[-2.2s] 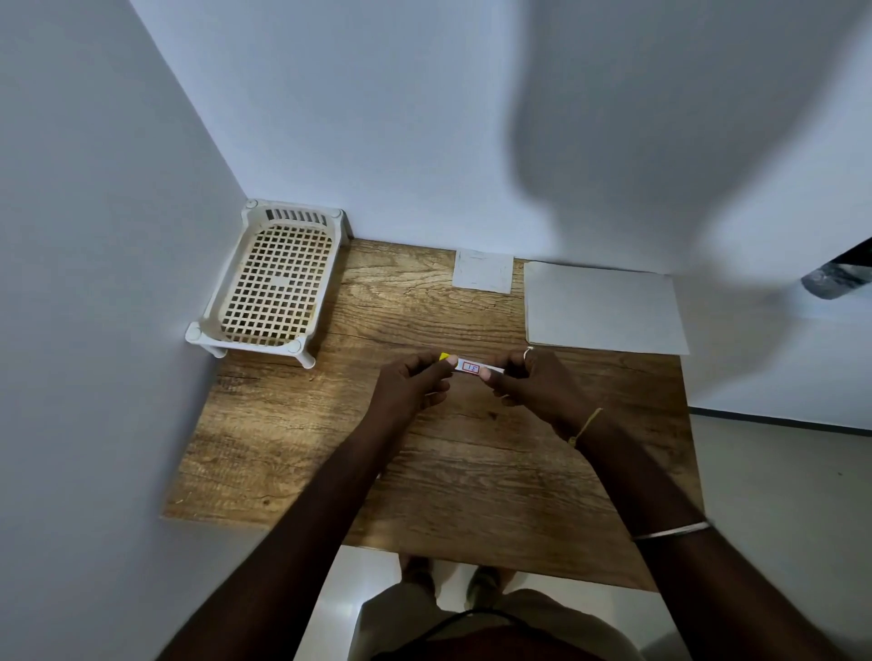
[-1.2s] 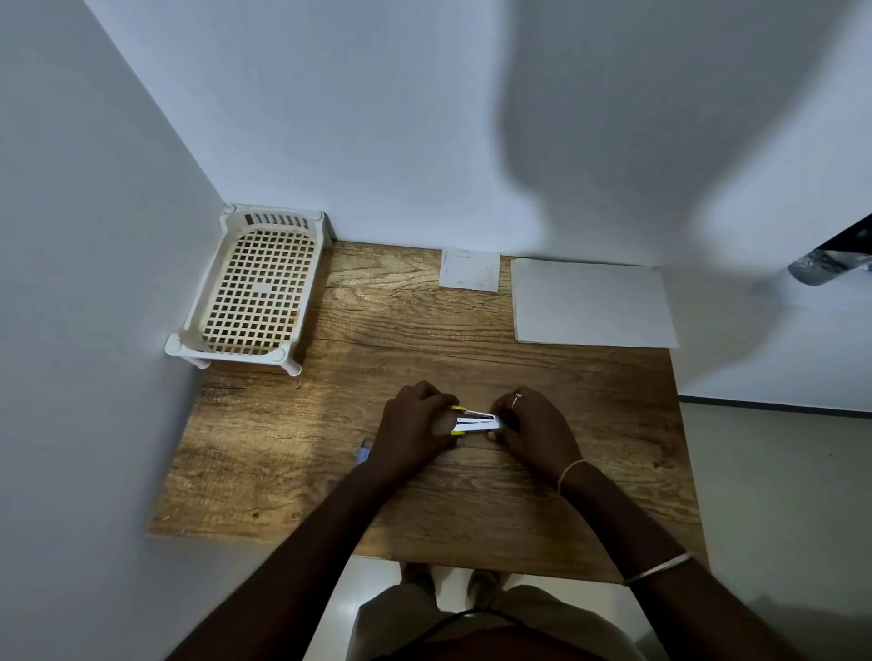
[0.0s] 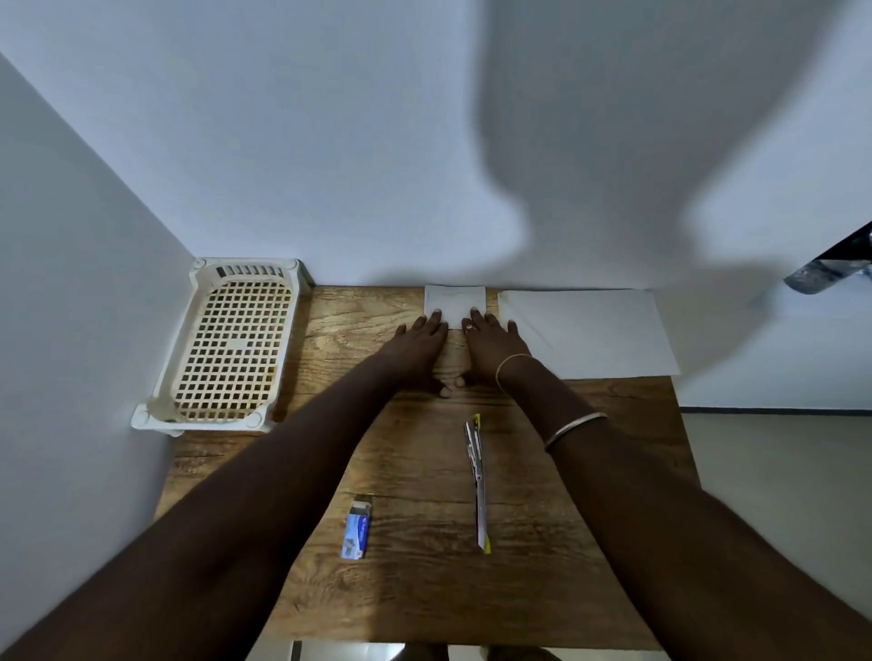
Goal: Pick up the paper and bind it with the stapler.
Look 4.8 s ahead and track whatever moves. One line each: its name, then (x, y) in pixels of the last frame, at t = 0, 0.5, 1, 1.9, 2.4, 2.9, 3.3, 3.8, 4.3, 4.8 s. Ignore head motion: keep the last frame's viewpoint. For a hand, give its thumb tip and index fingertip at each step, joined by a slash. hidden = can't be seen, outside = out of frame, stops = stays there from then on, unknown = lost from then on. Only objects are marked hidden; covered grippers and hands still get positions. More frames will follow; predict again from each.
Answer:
small white paper: (455, 305) (449, 333) stops
left hand: (447, 396)/(442, 318) (441, 398)/(439, 346) (440, 400)/(440, 345) (440, 402)/(435, 347) (446, 433)/(439, 401) (487, 532)/(469, 501) (462, 498)/(469, 487) (474, 487)/(476, 441) (480, 484)/(471, 462) (477, 502)/(471, 446)
right hand: (458, 382)/(466, 316) (468, 381)/(462, 342) (476, 382)/(463, 340) (478, 384)/(466, 341) (487, 413)/(475, 378) (471, 435)/(482, 437) (484, 447)/(478, 428) (493, 464)/(475, 444) (495, 485)/(482, 475) (500, 486)/(485, 468)

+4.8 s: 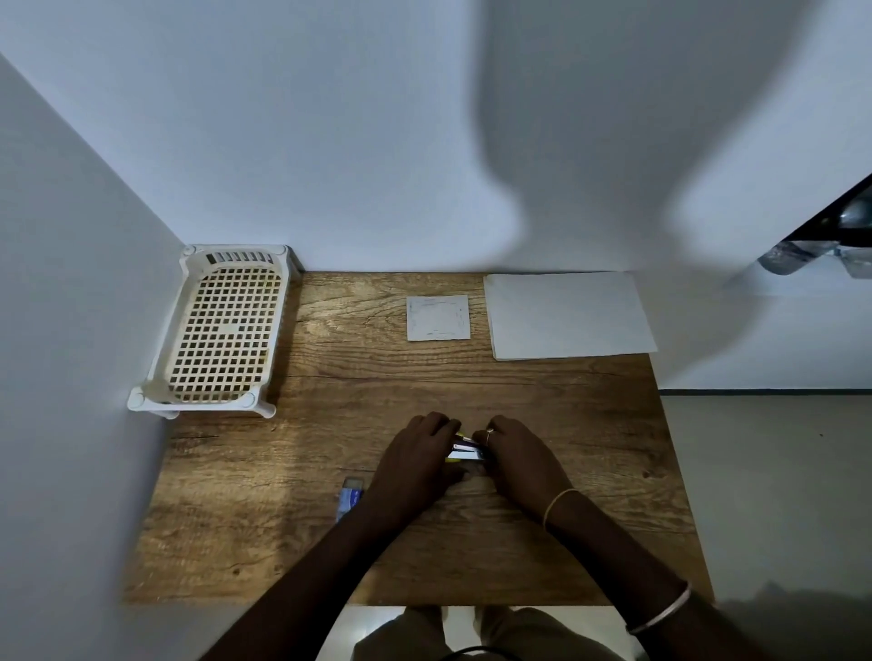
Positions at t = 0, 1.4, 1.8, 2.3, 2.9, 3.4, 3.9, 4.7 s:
small white paper: (439, 318) (434, 314) (439, 350) (440, 358) (440, 361) (443, 362) (443, 382) (460, 391)
left hand: (463, 474)/(458, 422) (441, 369)/(433, 328) (436, 404)/(437, 363) (396, 370)/(390, 355) (413, 375)/(412, 366) (416, 377)/(415, 372) (413, 398)/(413, 392) (435, 411)/(431, 415)
right hand: (486, 459)/(472, 443) (450, 362)/(449, 327) (458, 400)/(455, 363) (479, 361)/(474, 358) (459, 368)/(468, 375) (464, 372)/(473, 370) (469, 393)/(472, 389) (489, 438)/(491, 425)

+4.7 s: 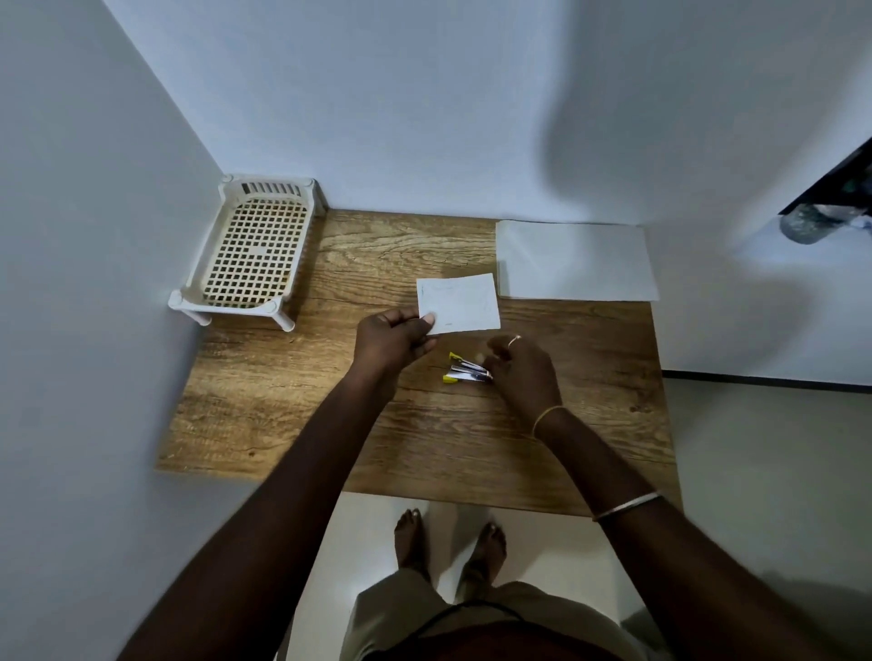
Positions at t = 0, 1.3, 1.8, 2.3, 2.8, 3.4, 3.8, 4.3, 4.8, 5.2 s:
small silver stapler with yellow tips: (471, 371) (441, 347) (431, 342) (434, 352) (439, 358) (448, 364) (443, 354) (437, 347) (441, 341) (441, 354)
left hand: (434, 321)/(429, 323) (426, 308)/(422, 309) (420, 309)/(414, 311) (423, 322)/(418, 322) (440, 318)/(437, 318) (444, 325)/(442, 327) (430, 322)/(434, 326) (428, 312)/(430, 317) stops
right hand: (483, 357)/(487, 348) (435, 330)/(427, 341) (422, 329)/(418, 334) (419, 343)/(426, 340) (428, 345)/(441, 326) (438, 350)/(453, 337) (431, 341)/(442, 333) (417, 344)/(432, 341) (428, 350)/(438, 346) (433, 368)/(440, 360)

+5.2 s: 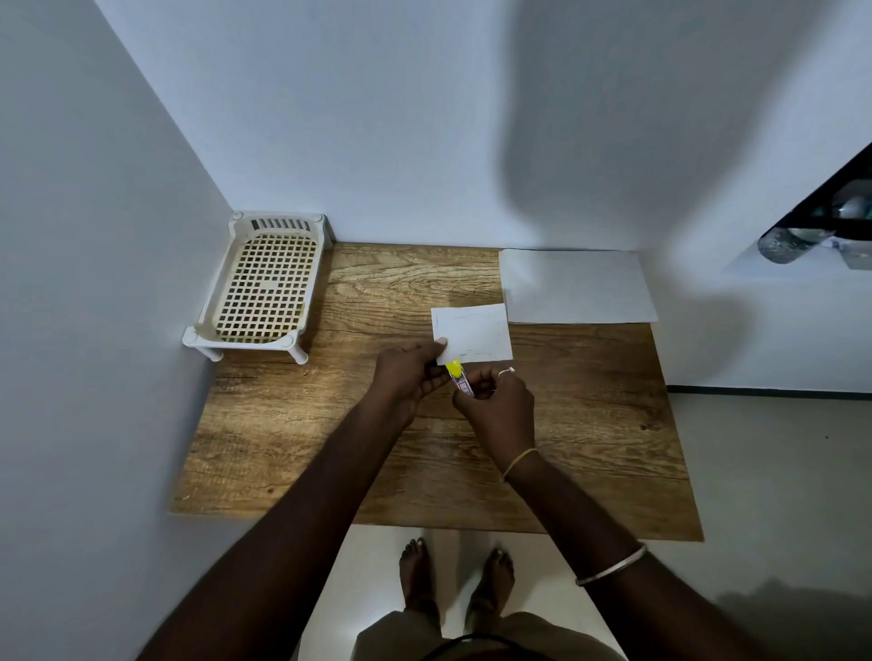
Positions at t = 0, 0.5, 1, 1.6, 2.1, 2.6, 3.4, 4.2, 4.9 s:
small silver stapler with yellow tips: (462, 383) (489, 399) stops
small white paper: (471, 334) (469, 334) (471, 339) (469, 334) (474, 321) (470, 318) stops
left hand: (446, 344)/(446, 349) (444, 344)/(443, 347) (447, 349)/(442, 353) (445, 342)/(443, 347) (450, 331)/(448, 335) (445, 323)/(439, 327) (441, 314)/(437, 317) (444, 317)/(434, 322) (457, 354)/(448, 326)
right hand: (456, 397)/(462, 389) (490, 412)/(492, 395) (502, 416)/(488, 390) (521, 363)/(515, 365) (509, 329)/(510, 326) (501, 326)/(501, 326) (492, 319)/(494, 320) (489, 322)/(493, 326) (467, 344)/(473, 325)

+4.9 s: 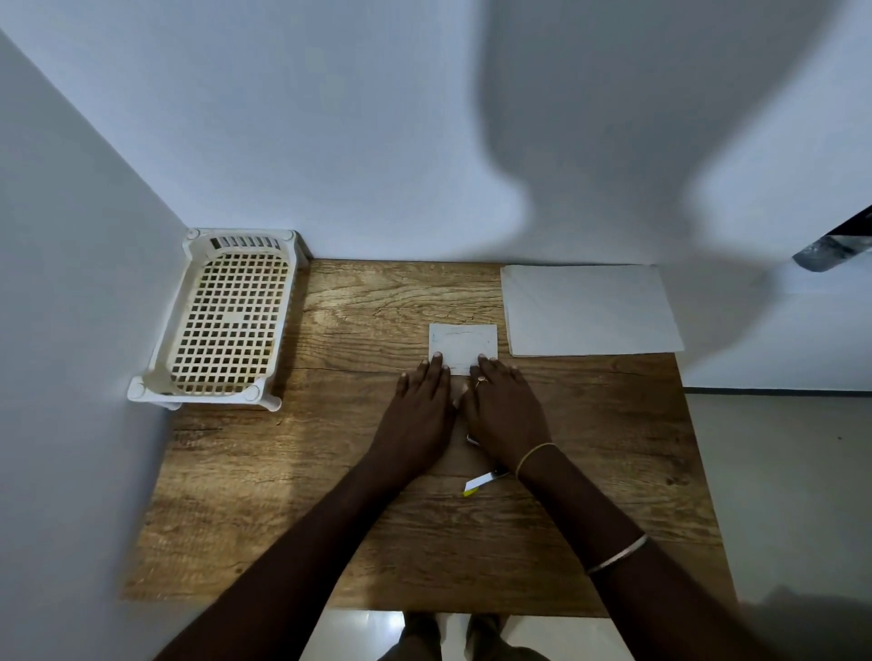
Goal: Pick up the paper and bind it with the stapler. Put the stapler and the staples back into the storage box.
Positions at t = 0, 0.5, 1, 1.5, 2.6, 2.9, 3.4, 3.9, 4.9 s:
small white paper: (463, 349) (461, 296) (458, 280) stops
left hand: (454, 399)/(444, 363) (454, 341)/(442, 309) (453, 327)/(440, 293) (430, 326)/(431, 290) (359, 545)/(348, 482) (360, 540)/(353, 480) (360, 536)/(354, 477) (361, 536)/(358, 474) (361, 543)/(361, 485)
right hand: (466, 387)/(473, 360) (465, 329)/(471, 312) (463, 307)/(468, 295) (468, 316)/(466, 294) (370, 503)/(368, 490) (370, 503)/(361, 491) (377, 485)/(366, 467) (377, 481)/(367, 483) (378, 480)/(382, 476)

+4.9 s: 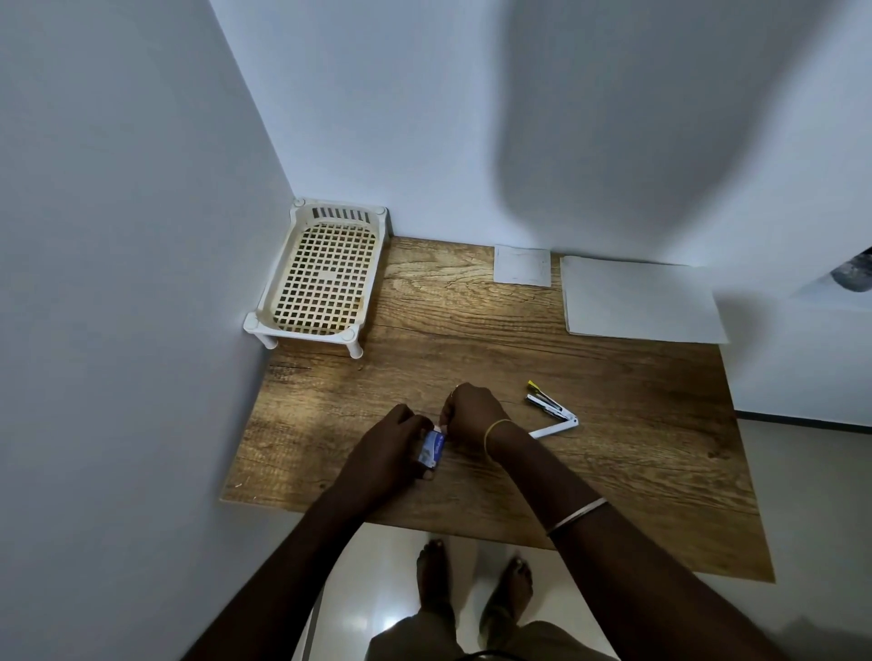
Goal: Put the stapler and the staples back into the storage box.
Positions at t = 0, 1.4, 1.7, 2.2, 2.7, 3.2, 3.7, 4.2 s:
small silver stapler with yellow tips: (553, 413) (553, 413) (553, 413) (553, 413) (553, 413) (546, 418) (544, 413) (487, 403)
small blue staple box: (432, 448) (434, 449) (435, 449) (447, 446) hidden hidden hidden (450, 453)
left hand: (430, 474)/(432, 426) (432, 465)/(438, 426) (430, 467)/(437, 429) (448, 459)/(445, 424) (498, 452)/(487, 379) (535, 450)/(542, 378) (532, 422)/(540, 403) (471, 426)/(473, 381)
right hand: (447, 423)/(448, 422) (452, 428)/(449, 430) (451, 428)/(449, 430) (457, 434)/(450, 430) (536, 389)/(533, 377) (553, 433)/(550, 414) (558, 426)/(551, 412) (504, 410)/(491, 392)

